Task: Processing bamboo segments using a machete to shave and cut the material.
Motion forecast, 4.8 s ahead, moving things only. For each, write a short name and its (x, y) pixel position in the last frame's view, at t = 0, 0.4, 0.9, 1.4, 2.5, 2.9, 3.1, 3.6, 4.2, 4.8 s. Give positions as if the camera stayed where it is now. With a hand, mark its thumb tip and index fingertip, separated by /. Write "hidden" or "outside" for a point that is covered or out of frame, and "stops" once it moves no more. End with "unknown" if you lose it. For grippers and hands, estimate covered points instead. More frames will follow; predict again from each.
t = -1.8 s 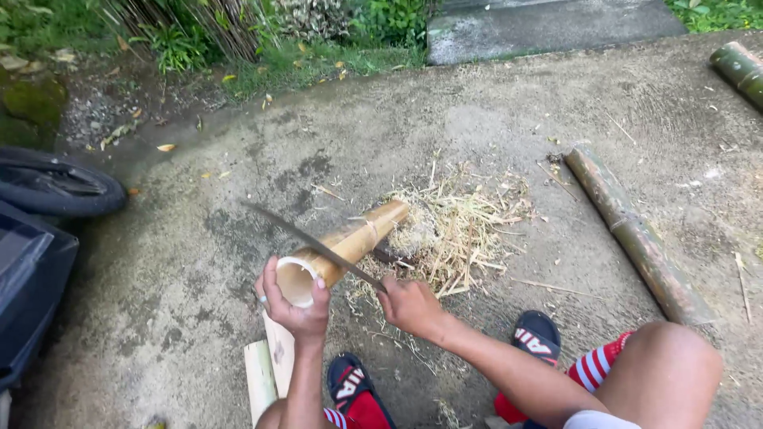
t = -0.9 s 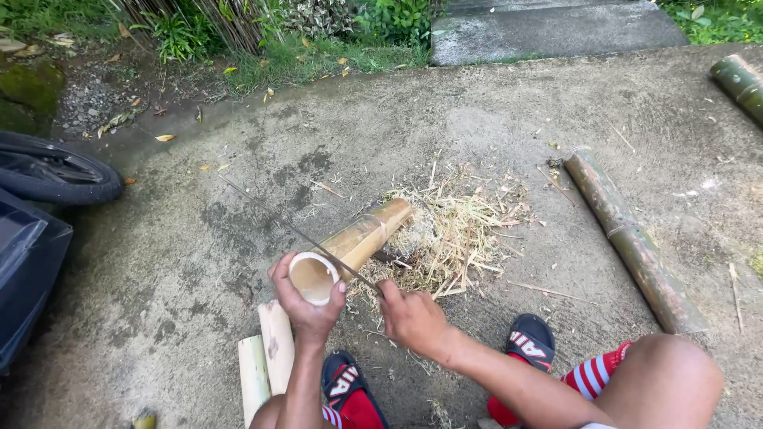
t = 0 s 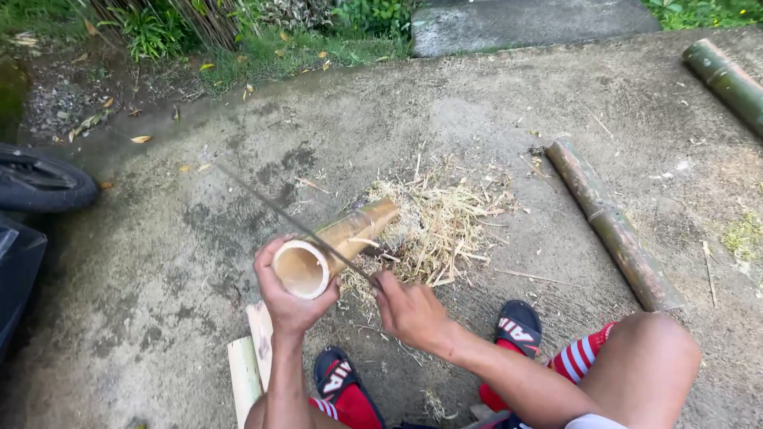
long-bladed machete: (306, 231) (337, 226) (354, 223) (353, 207) (346, 222) (348, 218) (329, 242) (337, 245) (305, 235) (357, 202)
right hand: (378, 291)/(378, 276) (390, 276)/(394, 269) (391, 261)/(394, 261) (398, 256)/(397, 258) (397, 273)/(396, 277) (390, 264)/(394, 259) (378, 281)/(380, 272) (382, 283)/(384, 279) (375, 277)/(379, 274) (391, 250)/(384, 268)

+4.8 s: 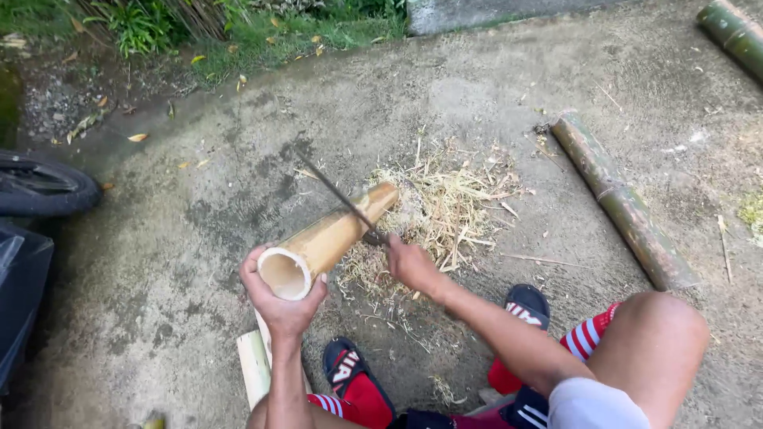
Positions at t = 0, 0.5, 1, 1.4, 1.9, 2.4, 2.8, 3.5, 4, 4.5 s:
long-bladed machete: (351, 205) (366, 209) (354, 214) (295, 253) (292, 249) (325, 246) (320, 233) (366, 226) (387, 214) (382, 230)
right hand: (388, 251)/(383, 270) (399, 249)/(402, 255) (390, 257)/(389, 275) (366, 296)/(367, 286) (368, 290)/(368, 283) (377, 279)/(377, 275) (382, 269)/(384, 269) (398, 253)/(403, 256) (423, 262)/(424, 263) (404, 250)/(408, 247)

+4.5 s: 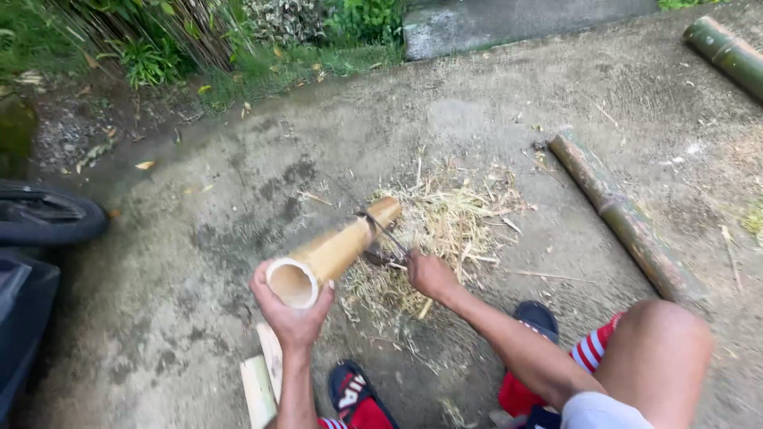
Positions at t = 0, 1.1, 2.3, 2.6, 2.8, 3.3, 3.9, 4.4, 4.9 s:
partly shaved pale bamboo tube: (331, 253) (324, 256) (334, 259) (329, 260) (331, 256) (329, 261) (326, 259) (330, 263) (324, 266)
long-bladed machete: (385, 232) (344, 242) (296, 253) (341, 232) (306, 247) (317, 247) (361, 224) (381, 235) (421, 242)
left hand: (326, 277)/(267, 255) (321, 292)/(265, 252) (335, 298)/(278, 269) (331, 301)/(271, 269) (331, 297)/(269, 267) (325, 300)/(262, 269) (322, 298)/(261, 268) (323, 299)/(261, 270) (318, 296)/(254, 273)
right hand: (406, 254)/(410, 250) (398, 295)/(399, 295) (375, 301)/(376, 302) (390, 276)/(395, 280) (375, 287)/(378, 286) (377, 282)/(380, 287) (392, 257)/(398, 266) (406, 258)/(408, 261) (434, 277)/(437, 281)

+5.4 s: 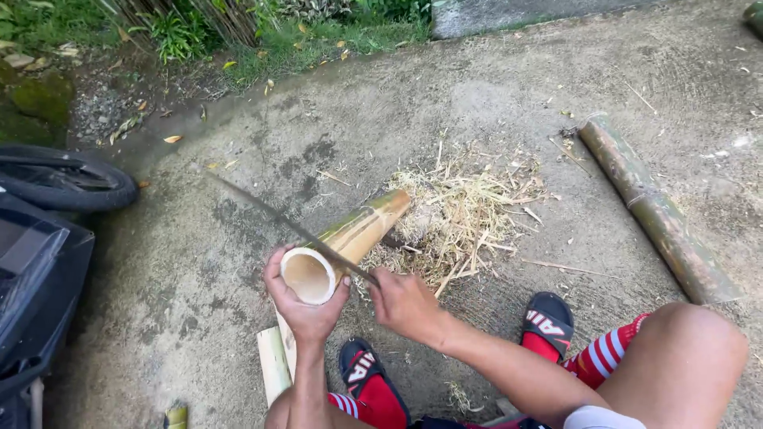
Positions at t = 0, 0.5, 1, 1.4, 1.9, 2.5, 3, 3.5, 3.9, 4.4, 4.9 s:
partly shaved pale bamboo tube: (343, 244) (337, 249) (337, 243) (334, 248) (333, 249) (333, 243) (331, 248) (333, 248) (330, 244) (328, 241) (331, 251)
long-bladed machete: (305, 235) (344, 228) (361, 206) (351, 216) (368, 222) (364, 218) (366, 219) (367, 217) (383, 208) (391, 214) (385, 229)
left hand: (346, 277)/(285, 248) (333, 275)/(274, 249) (333, 280)/(277, 251) (330, 281)/(270, 254) (325, 283)/(266, 257) (327, 278)/(269, 253) (328, 277)/(268, 254) (327, 280)/(270, 255) (325, 280)/(267, 257) (322, 274)/(263, 256) (325, 273)/(264, 255)
right hand: (371, 285)/(373, 281) (390, 268)/(391, 270) (400, 252)/(402, 257) (385, 261)/(387, 261) (393, 258)/(394, 259) (398, 262)/(401, 269) (398, 255)/(401, 262) (397, 248)/(399, 254) (414, 252)/(414, 258) (418, 257)/(420, 261) (409, 252)/(411, 257)

